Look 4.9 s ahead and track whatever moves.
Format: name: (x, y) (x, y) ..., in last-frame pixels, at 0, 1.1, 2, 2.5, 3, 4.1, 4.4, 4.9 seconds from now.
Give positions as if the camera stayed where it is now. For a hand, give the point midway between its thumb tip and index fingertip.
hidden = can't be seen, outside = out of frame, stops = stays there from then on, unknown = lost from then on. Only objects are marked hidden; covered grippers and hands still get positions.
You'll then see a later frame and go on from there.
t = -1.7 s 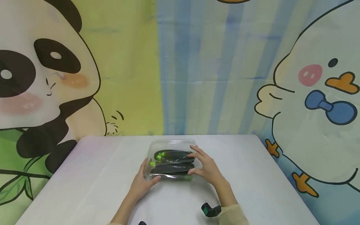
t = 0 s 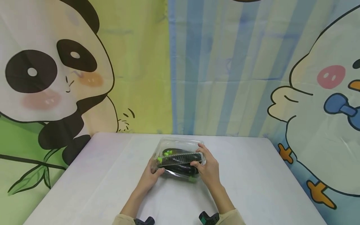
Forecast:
clear plastic clamshell box: (178, 161) (182, 157) stops
left hand: (158, 161) (156, 162) (161, 165) (161, 166) stops
right hand: (192, 158) (197, 141) (206, 128) (205, 127) (207, 133) (204, 146) (204, 150) (198, 156)

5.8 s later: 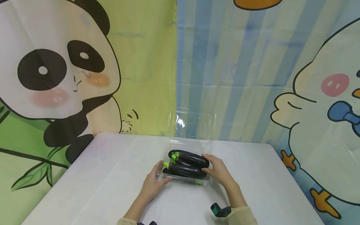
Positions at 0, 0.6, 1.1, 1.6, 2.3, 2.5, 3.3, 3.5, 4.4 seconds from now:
dark purple eggplant: (191, 159) (191, 158) (191, 157) (192, 156) (193, 156) (193, 155) (201, 153) (203, 152) (213, 154)
right hand: (201, 162) (201, 161) (200, 161) (201, 161) (202, 160) (203, 160) (211, 158) (213, 158) (223, 159)

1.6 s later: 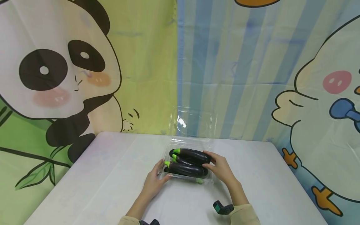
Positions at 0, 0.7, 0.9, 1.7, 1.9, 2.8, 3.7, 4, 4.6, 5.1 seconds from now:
dark purple eggplant: (193, 155) (194, 154) (194, 154) (202, 151) (204, 151) (214, 152) (226, 154) (229, 155) (233, 156) (235, 157)
right hand: (202, 159) (203, 158) (204, 158) (212, 156) (214, 156) (224, 157) (236, 160) (240, 161) (244, 163) (246, 164)

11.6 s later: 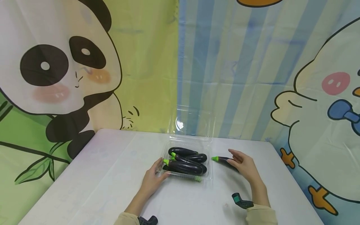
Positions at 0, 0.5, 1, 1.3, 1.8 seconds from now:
right hand: (228, 156) (214, 157) (204, 162) (201, 165) (198, 167)

